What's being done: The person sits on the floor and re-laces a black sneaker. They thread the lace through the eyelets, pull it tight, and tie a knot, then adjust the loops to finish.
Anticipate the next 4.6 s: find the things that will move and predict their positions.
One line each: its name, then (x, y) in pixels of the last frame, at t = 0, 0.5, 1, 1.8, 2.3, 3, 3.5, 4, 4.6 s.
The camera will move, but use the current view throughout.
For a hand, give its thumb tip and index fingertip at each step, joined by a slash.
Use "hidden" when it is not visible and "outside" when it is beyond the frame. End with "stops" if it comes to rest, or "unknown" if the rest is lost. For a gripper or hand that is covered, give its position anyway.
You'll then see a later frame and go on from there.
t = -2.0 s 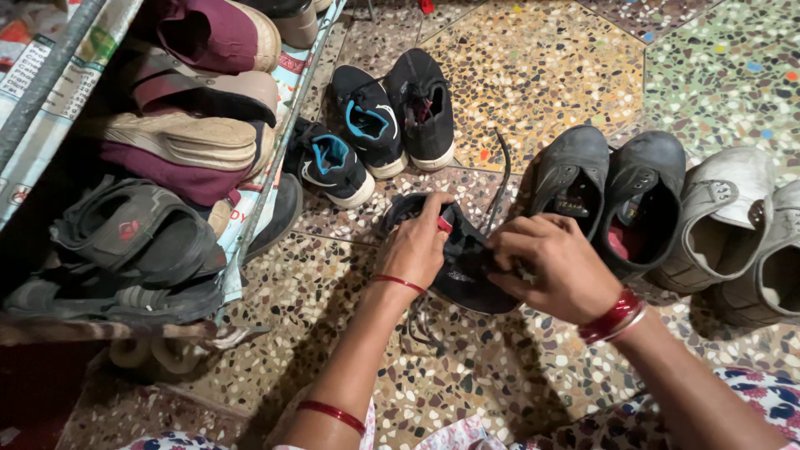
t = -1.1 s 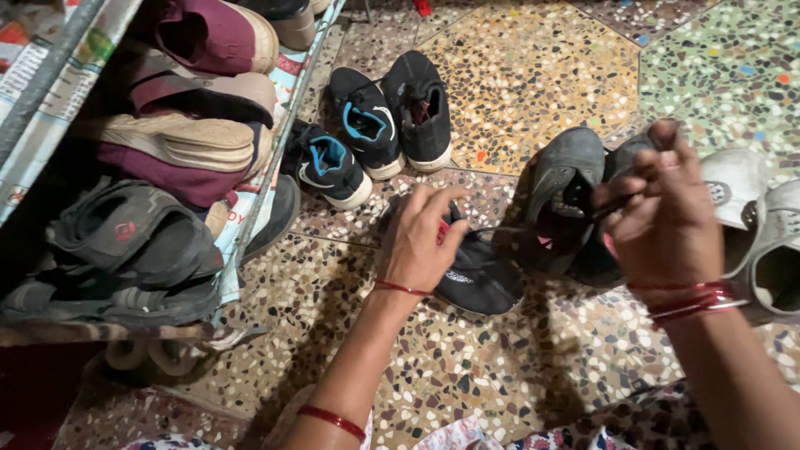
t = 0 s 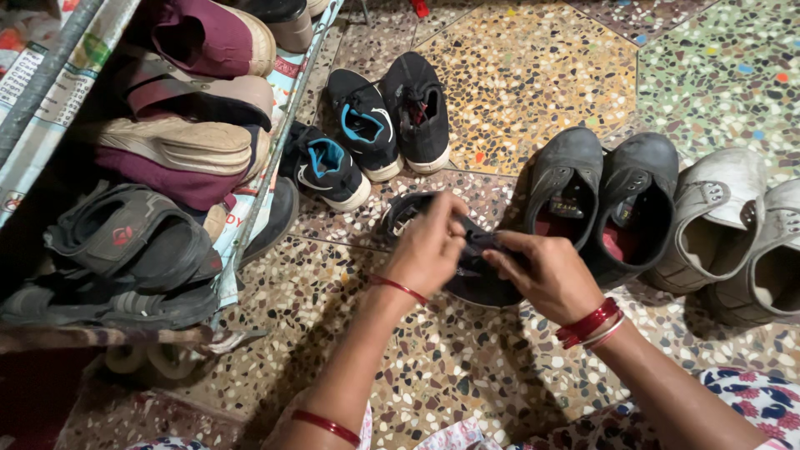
black sneaker with red tongue label: (468, 256) (461, 250) (463, 254) (456, 244) (465, 249) (455, 231) (499, 209) (509, 232) (496, 217)
left hand: (458, 241)/(461, 216) (448, 247)/(445, 204) (446, 238)/(431, 222) (441, 231)/(419, 181) (471, 234)/(467, 210) (438, 225)/(433, 224) (485, 192)/(481, 196) (528, 182)/(526, 183) (484, 214)/(462, 190)
right hand: (492, 258)/(493, 250) (624, 169)/(597, 175) (586, 186)/(557, 177) (584, 192)/(576, 169) (492, 274)/(470, 232) (509, 249)/(503, 219) (540, 252)/(534, 201) (527, 243)/(530, 211) (503, 263)/(505, 215)

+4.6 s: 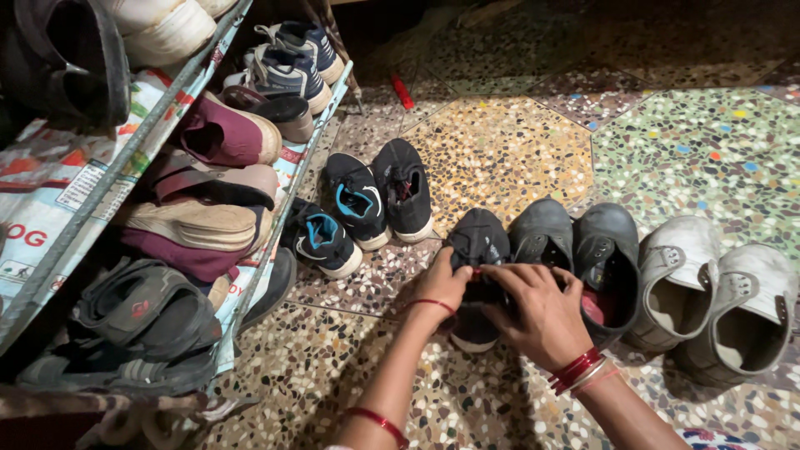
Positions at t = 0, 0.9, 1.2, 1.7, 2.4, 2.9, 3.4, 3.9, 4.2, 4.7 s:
black sneaker with red tongue label: (476, 273) (473, 263) (474, 267) (457, 278) stops
black sneaker with red tongue label: (402, 189) (427, 224) (407, 281) (387, 322) (398, 364) (406, 360) (410, 350) (404, 357) (403, 357) (396, 363)
left hand: (469, 266)/(448, 244) (425, 248)/(420, 242) (427, 313)/(427, 307) (408, 307)/(411, 287) (431, 329)/(425, 315) (432, 318)/(429, 319) (400, 283)/(380, 265) (428, 318)/(419, 310) (428, 285)/(426, 295) (372, 252)/(355, 242)
right hand: (486, 314)/(486, 269) (473, 328)/(459, 288) (483, 319)/(467, 284) (454, 349)/(438, 335) (444, 335)/(441, 327) (441, 334)/(447, 323) (459, 312)/(465, 313) (501, 282)/(492, 271) (450, 342)/(447, 307) (462, 346)/(436, 298)

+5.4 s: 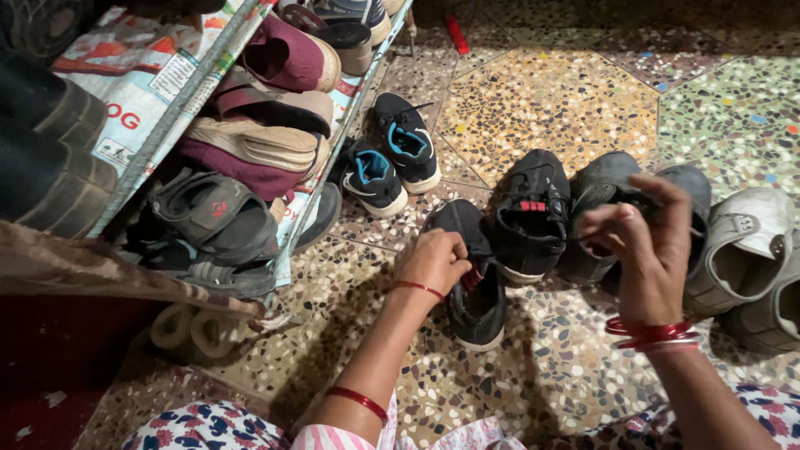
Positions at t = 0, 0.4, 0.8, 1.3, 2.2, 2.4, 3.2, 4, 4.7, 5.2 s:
left hand: (466, 265)/(459, 256) (465, 262)/(455, 260) (466, 261)/(464, 246) (469, 258)/(464, 254) (429, 185)/(431, 196) (423, 176)/(426, 195) (426, 221)/(415, 197) (421, 207)/(419, 209) (472, 235)/(469, 248) (463, 223)/(449, 186)
right hand: (611, 213)/(617, 180) (526, 248)/(523, 230) (494, 295)/(479, 269) (497, 298)/(477, 257) (495, 290)/(485, 254) (495, 290)/(485, 254) (498, 290)/(489, 257) (500, 290)/(485, 260) (499, 291)/(486, 261) (509, 288)/(489, 258)

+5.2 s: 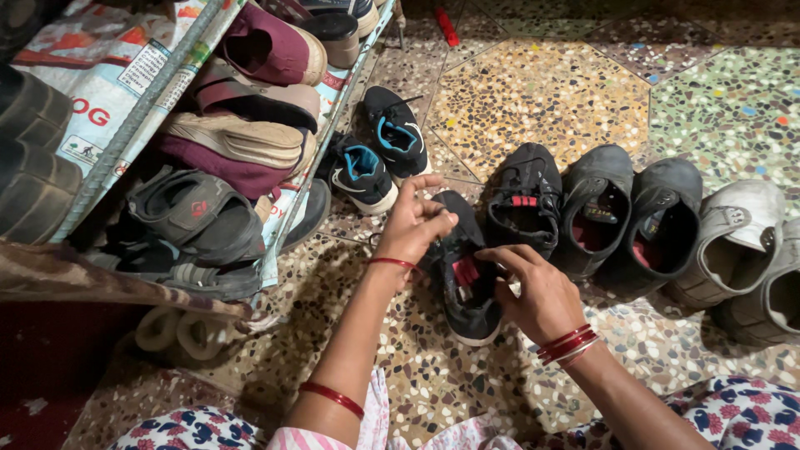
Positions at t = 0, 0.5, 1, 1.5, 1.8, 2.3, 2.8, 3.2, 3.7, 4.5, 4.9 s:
left hand: (453, 221)/(439, 183) (433, 217)/(414, 171) (459, 255)/(445, 248) (403, 172)/(403, 177) (430, 212)/(429, 214) (455, 246)/(453, 246) (449, 231)/(440, 231) (446, 235)/(451, 235) (416, 210)/(405, 195) (447, 233)/(443, 231) (387, 199)/(387, 202)

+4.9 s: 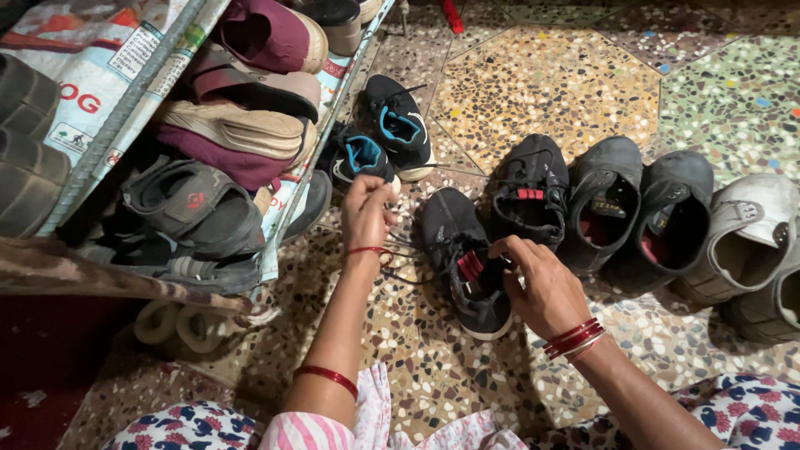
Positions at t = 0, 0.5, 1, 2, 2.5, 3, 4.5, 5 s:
left hand: (388, 189)/(388, 193) (457, 234)/(454, 236) (449, 198)/(450, 214) (437, 215)/(444, 211) (435, 195)/(436, 191) (453, 207)/(468, 206) (367, 146)/(372, 152) (434, 242)/(450, 223)

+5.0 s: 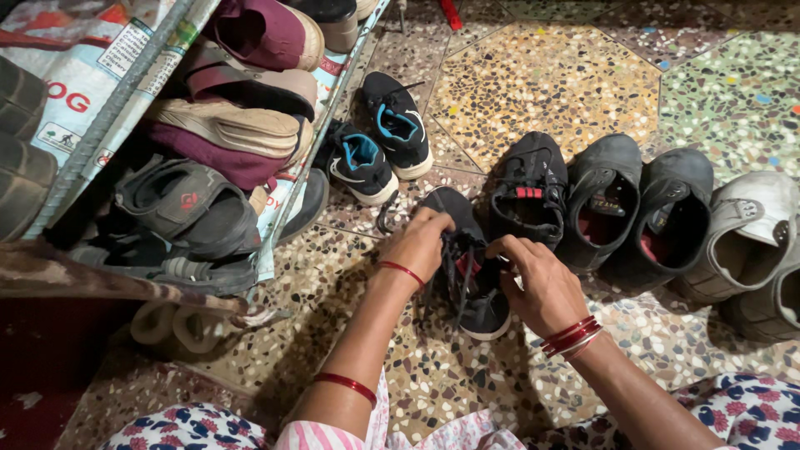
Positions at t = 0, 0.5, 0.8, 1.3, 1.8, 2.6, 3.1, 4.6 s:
black sneaker with red tongue label: (465, 262) (463, 263) (462, 264) (463, 261) (479, 245) (444, 290) (443, 287) (462, 221)
left hand: (433, 241)/(450, 222) (401, 177)/(406, 177) (329, 148)/(334, 147) (432, 226)/(417, 205) (478, 271)/(448, 283) (437, 211)/(435, 208) (429, 202)/(420, 206) (493, 277)/(494, 287)
right hand: (503, 276)/(493, 255) (504, 276)/(493, 254) (503, 276)/(494, 255) (497, 274)/(492, 260) (514, 258)/(512, 229) (526, 292)/(515, 278) (514, 261)/(511, 235) (540, 232)/(513, 233)

